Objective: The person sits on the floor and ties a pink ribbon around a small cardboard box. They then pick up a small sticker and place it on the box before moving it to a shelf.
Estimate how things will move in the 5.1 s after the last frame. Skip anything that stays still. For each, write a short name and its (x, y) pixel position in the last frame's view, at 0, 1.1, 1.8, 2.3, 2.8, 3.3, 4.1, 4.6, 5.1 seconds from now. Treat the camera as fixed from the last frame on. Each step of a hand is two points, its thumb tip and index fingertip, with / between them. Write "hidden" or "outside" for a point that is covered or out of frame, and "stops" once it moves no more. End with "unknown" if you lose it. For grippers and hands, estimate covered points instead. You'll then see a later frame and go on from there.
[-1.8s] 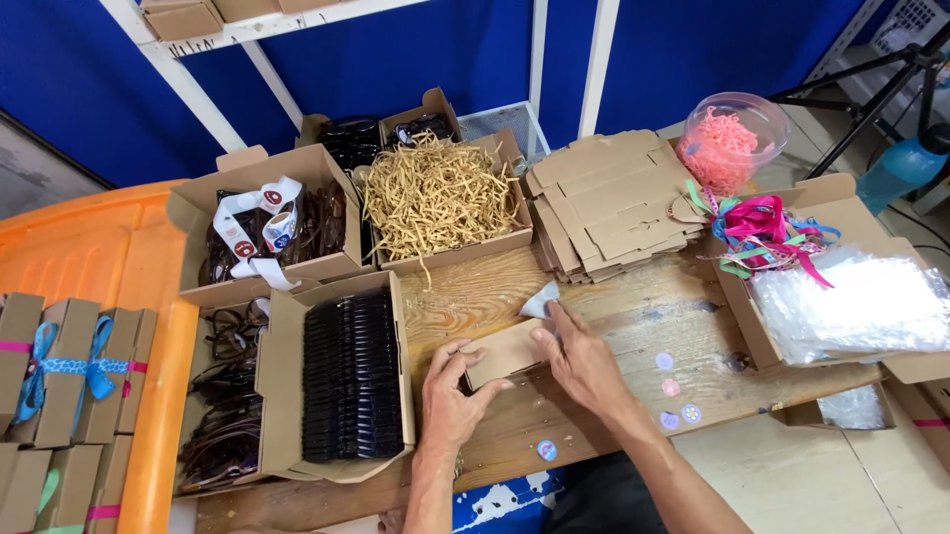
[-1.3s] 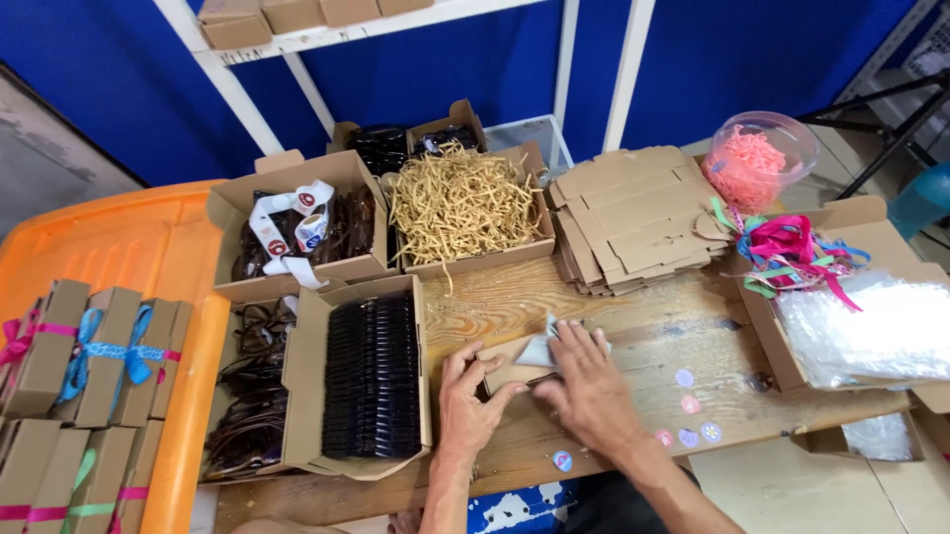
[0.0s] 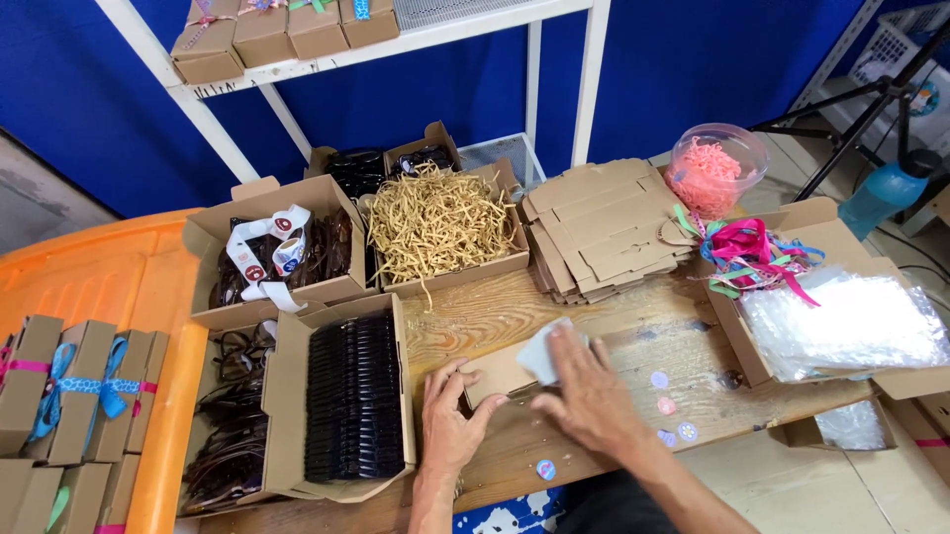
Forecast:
small cardboard box: (505, 372) (502, 354) (492, 345) (492, 353) (502, 351) (504, 348) (504, 350) (499, 354) (529, 337)
grey cloth: (546, 350) (638, 322) stops
pink ribbon: (741, 242) (741, 242) (741, 242) (741, 242) (741, 242) (741, 242) (877, 146) (541, 357) (476, 380)
pink ribbon: hidden hidden hidden hidden hidden hidden (760, 241) (697, 310) (638, 342)
left hand: (505, 397)/(482, 378) (491, 381)/(479, 366) (476, 371)/(467, 350) (482, 371)/(469, 365) (483, 373)/(476, 356) (484, 372)/(476, 355) (485, 372)/(479, 357) (485, 370)/(475, 346) (449, 373)/(464, 349)
right hand: (532, 405)/(556, 328) (531, 346)/(543, 325) (540, 329)/(534, 312) (537, 335)/(528, 319) (613, 328)/(610, 316) (796, 247)/(803, 236) (914, 134)/(948, 120) (540, 339)/(526, 317) (472, 350)/(464, 347)

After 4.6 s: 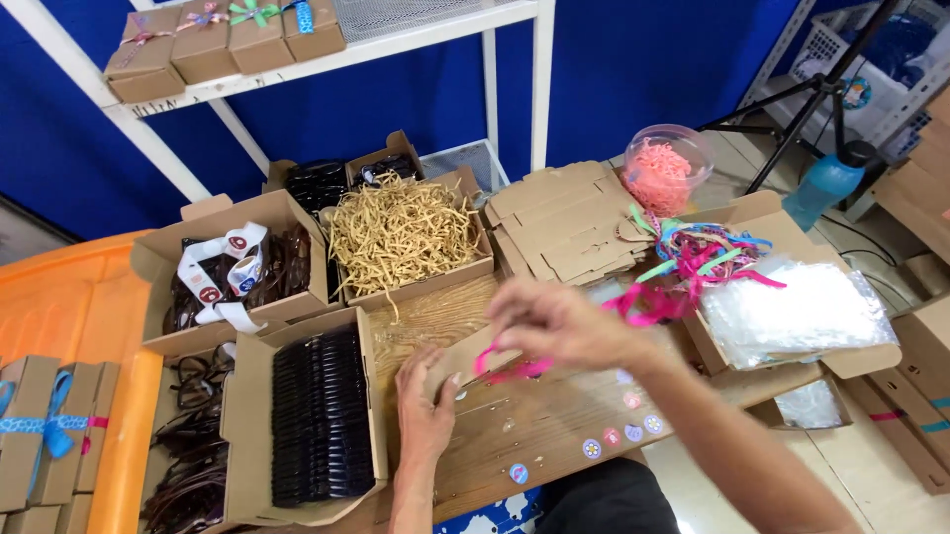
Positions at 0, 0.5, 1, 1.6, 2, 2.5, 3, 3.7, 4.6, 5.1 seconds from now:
pink ribbon: (502, 360) (446, 387) (454, 357) (460, 359) (458, 360) (456, 359) (454, 355) stops
pink ribbon: (653, 304) (601, 339) (571, 322) (679, 268) (642, 307) (581, 317) (616, 292) (576, 333) (615, 325) (615, 325)
left hand: (454, 377)/(443, 353) (416, 383)/(432, 356) (435, 367)/(443, 358) (435, 368)/(445, 363) (435, 370)/(443, 363) (434, 369)/(445, 362) (427, 368)/(438, 365) (426, 369)/(435, 366) stops
right hand: (499, 342)/(485, 321) (439, 357)/(431, 355) (540, 340)/(576, 289) (776, 206)/(758, 195) (701, 253)/(690, 236) (566, 324)/(589, 315) (623, 298)/(627, 294) (606, 307)/(598, 302) (551, 324)/(570, 316) (567, 320)/(568, 305)

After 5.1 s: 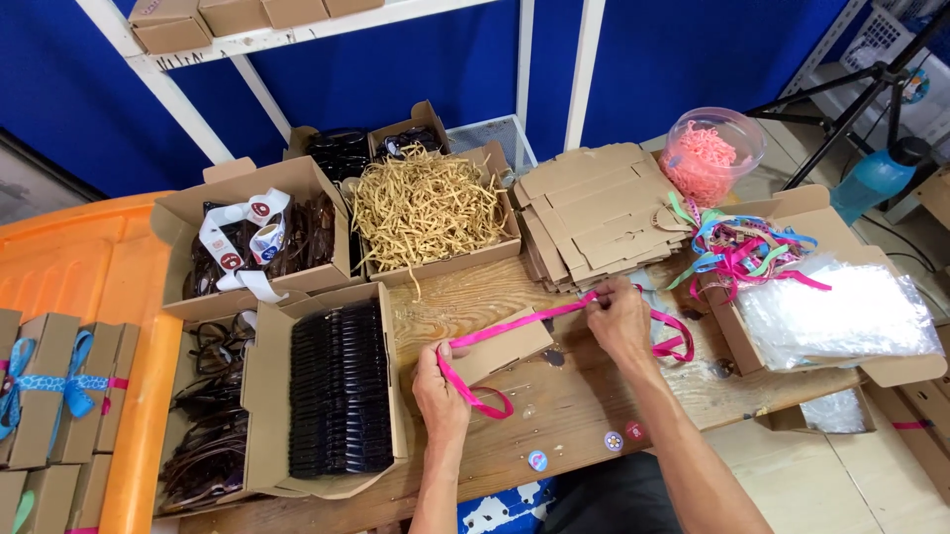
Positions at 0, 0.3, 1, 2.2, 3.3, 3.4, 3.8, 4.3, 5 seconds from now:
pink ribbon: (472, 338) (474, 339) (471, 339) (470, 337) (475, 341) (477, 340) (502, 352) (496, 361) (508, 373)
left hand: (444, 348)/(456, 349) (442, 347)/(452, 351) (444, 350)/(454, 351) (449, 346)/(459, 346) (454, 338)/(458, 329) (455, 341)/(460, 330) (478, 358)/(481, 351) (470, 354)/(476, 347) (467, 345)/(467, 349)
right hand: (597, 307)/(598, 292) (620, 294)/(628, 288) (629, 367)/(627, 369) outside/(640, 519) (514, 308)/(515, 309) (533, 305)/(534, 306) (551, 315)/(552, 315) (572, 333)/(564, 334) (544, 405)/(555, 425)

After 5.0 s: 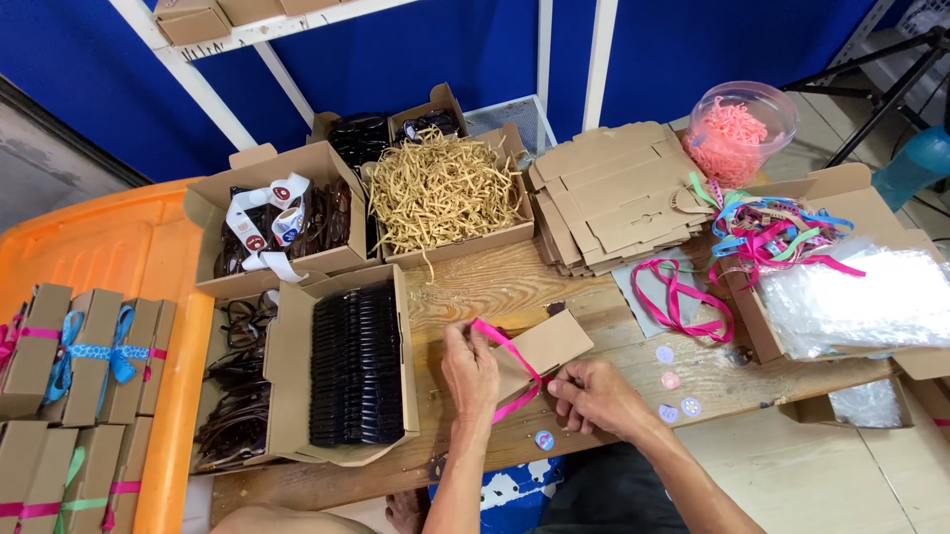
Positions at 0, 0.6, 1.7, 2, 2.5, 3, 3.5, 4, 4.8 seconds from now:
small cardboard box: (537, 353) (537, 353) (531, 342) (532, 341) (529, 344) (522, 344) (535, 330) stops
pink ribbon: (515, 353) (528, 351) (532, 354) (535, 356) (537, 369) (532, 349) (533, 344) (533, 368) (536, 371)
left hand: (475, 325)/(476, 329) (498, 331)/(469, 308) (535, 380)/(483, 300) (539, 384)/(488, 299) (513, 339)/(496, 301) (504, 325)/(488, 296) (527, 318)/(515, 293) (526, 328)/(516, 306) (529, 330)/(520, 310)
right hand: (550, 385)/(560, 405) (549, 382)/(556, 404) (565, 415)/(563, 432) (573, 426)/(573, 444) (565, 385)/(573, 387) (548, 359)/(552, 342) (536, 358)/(537, 343) (573, 399)/(539, 398) (573, 433)/(564, 411)

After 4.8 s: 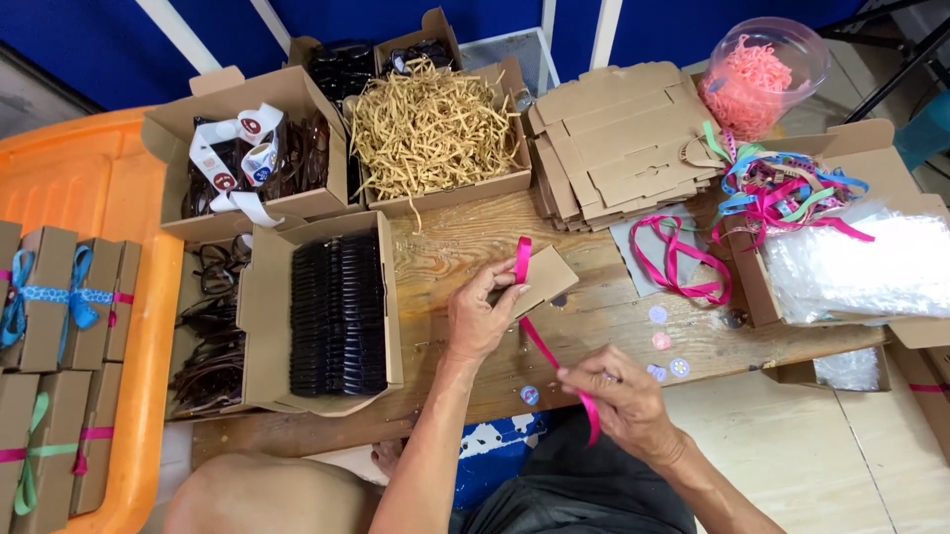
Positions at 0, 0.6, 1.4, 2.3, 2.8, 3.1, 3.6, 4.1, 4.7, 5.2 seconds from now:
small cardboard box: (536, 282) (536, 282) (536, 282) (532, 287) (534, 286) (533, 287) (527, 290) (524, 295) (513, 291) (512, 305)
pink ribbon: (531, 329) (521, 280) (528, 247) (541, 244) (545, 242) (542, 248) (529, 250) (517, 255) (495, 285) (493, 291)
left hand: (526, 286)/(517, 265) (512, 286)/(487, 230) (521, 293)/(496, 232) (515, 273)/(520, 269) (515, 279)/(516, 273) (505, 276)/(510, 265) (503, 279)/(508, 271) (501, 278)/(504, 279) (511, 281)/(515, 275) (506, 277)/(510, 269)
right hand: (568, 393)/(560, 371) (517, 281)/(522, 283) (525, 227)/(543, 204) (550, 227)/(546, 226) (555, 215)/(552, 217) (550, 213)/(548, 214) (530, 208)/(528, 211) (508, 188)/(502, 188) (527, 307)/(523, 293) (532, 336)/(519, 340)

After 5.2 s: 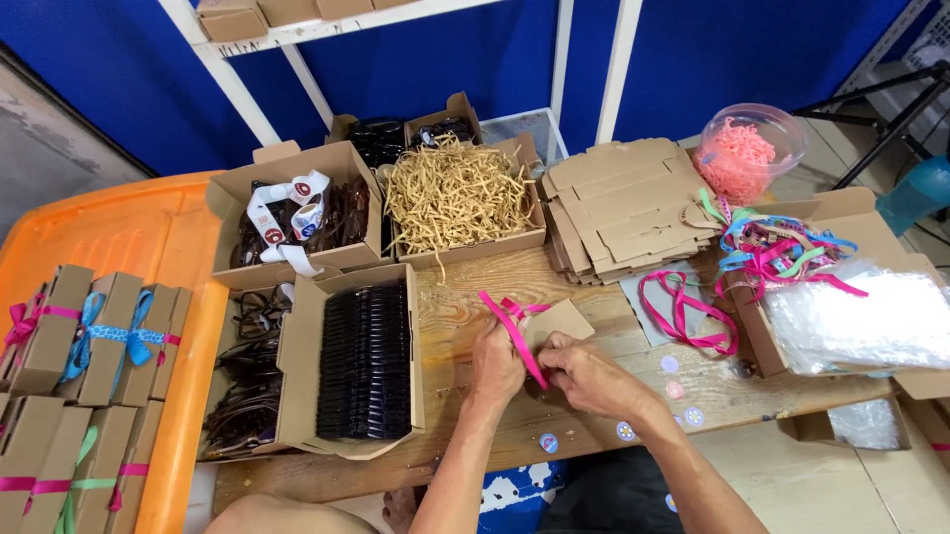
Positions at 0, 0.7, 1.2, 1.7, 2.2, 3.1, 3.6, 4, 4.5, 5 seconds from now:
small cardboard box: (546, 332) (552, 327) (540, 351) stops
pink ribbon: (515, 334) (521, 329) (524, 308) (532, 311) (534, 314) (527, 311) (532, 308) (531, 316) (532, 320) (535, 332)
left hand: (527, 321)/(530, 315) (522, 320)/(531, 316) (525, 325)/(514, 294) (525, 341)/(503, 287) (522, 325)/(529, 298) (530, 329)/(519, 285) (530, 332)/(515, 287) (525, 322)/(517, 294) (552, 343)/(527, 292) (507, 315)/(501, 293)
right hand: (553, 377)/(540, 381) (546, 368)/(560, 381) (523, 336)/(530, 336) (522, 339)/(524, 336) (526, 338)/(527, 335) (533, 328)/(534, 328) (536, 323)/(537, 327) (540, 328)/(542, 338) (541, 323)/(540, 334) (550, 334)/(549, 342)

